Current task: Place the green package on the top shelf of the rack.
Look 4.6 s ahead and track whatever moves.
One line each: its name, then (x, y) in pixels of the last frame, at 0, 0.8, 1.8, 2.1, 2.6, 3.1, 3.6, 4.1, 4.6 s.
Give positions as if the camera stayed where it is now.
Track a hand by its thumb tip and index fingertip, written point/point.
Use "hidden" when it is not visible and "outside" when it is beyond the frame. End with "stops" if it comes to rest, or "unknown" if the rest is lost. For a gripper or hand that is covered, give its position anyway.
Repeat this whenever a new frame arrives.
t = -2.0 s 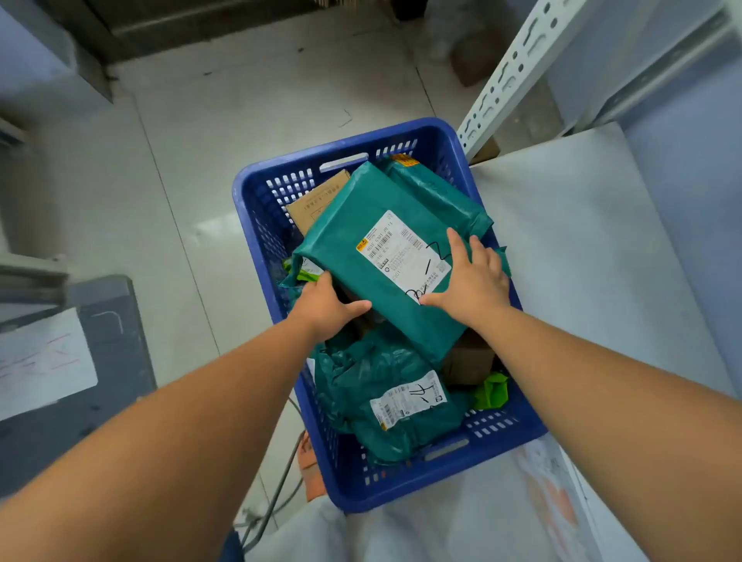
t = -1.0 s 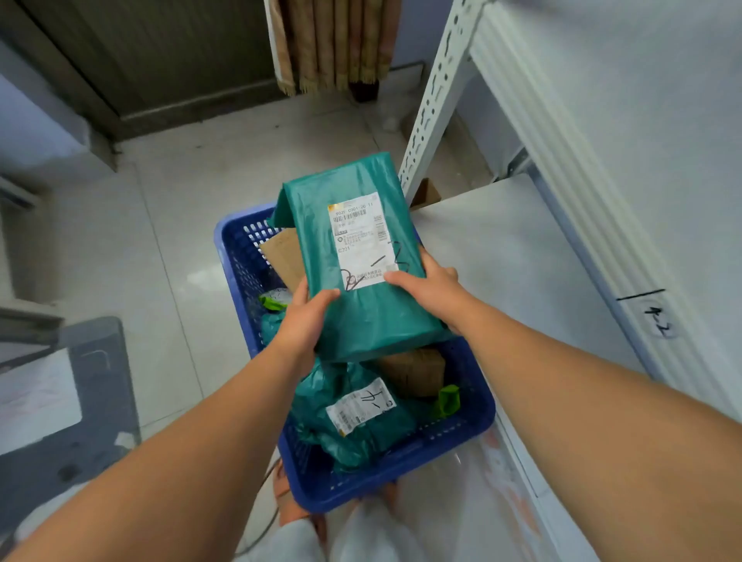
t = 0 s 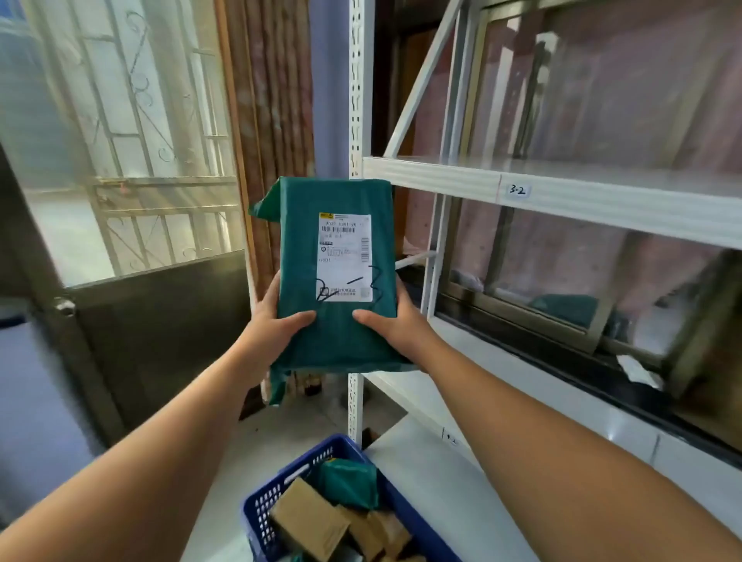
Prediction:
flat green package marked 2-3: (337, 275) outside hidden hidden hidden hidden hidden hidden hidden
left hand: (315, 316)/(301, 269) (636, 116)/(579, 18) unknown
right hand: (348, 312)/(377, 270) (711, 169)/outside unknown

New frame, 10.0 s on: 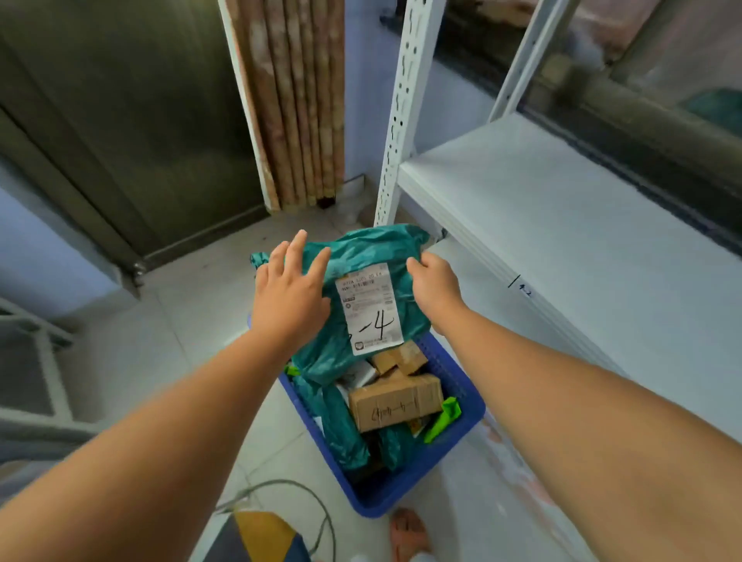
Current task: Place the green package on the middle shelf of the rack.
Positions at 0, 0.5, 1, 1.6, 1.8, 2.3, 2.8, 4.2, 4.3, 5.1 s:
crumpled green package marked 3-4: (348, 295) (481, 145) outside hidden hidden hidden hidden hidden hidden hidden
left hand: (329, 291)/(323, 238) (398, 157)/outside unknown
right hand: (411, 258)/(411, 274) (669, 129)/(627, 169) outside unknown

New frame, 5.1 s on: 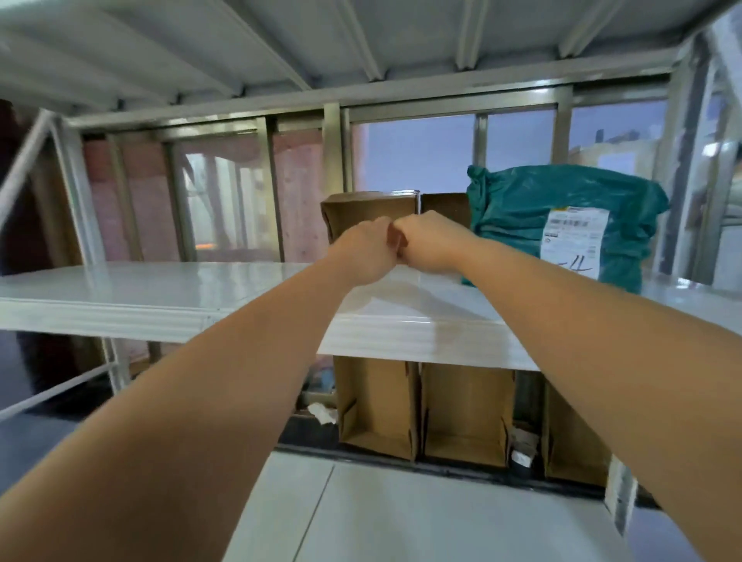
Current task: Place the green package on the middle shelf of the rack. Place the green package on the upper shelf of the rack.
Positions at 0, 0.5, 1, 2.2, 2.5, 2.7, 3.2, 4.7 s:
left hand: (392, 243)/(387, 239) (30, 353)/(53, 336) outside outside outside outside outside outside
right hand: (399, 248)/(397, 253) (57, 332)/(57, 347) outside outside outside outside outside outside

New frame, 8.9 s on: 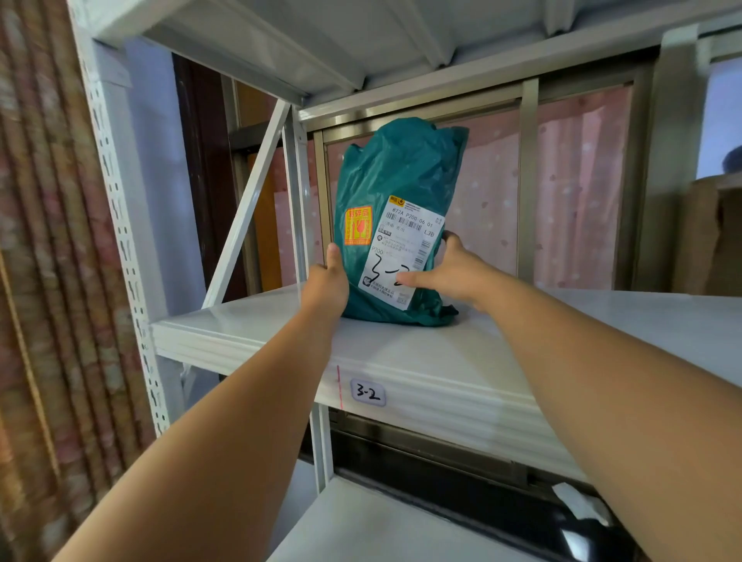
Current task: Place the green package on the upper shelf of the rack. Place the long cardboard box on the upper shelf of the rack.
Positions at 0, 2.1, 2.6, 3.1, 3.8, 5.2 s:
left hand: (329, 243)/(328, 268) (331, 281)/(324, 281) (324, 244)/(324, 257) (328, 272)/(323, 264) outside outside
right hand: (395, 276)/(435, 234) (439, 258)/(482, 193) (441, 241)/(478, 191) (346, 268)/(323, 253) outside outside

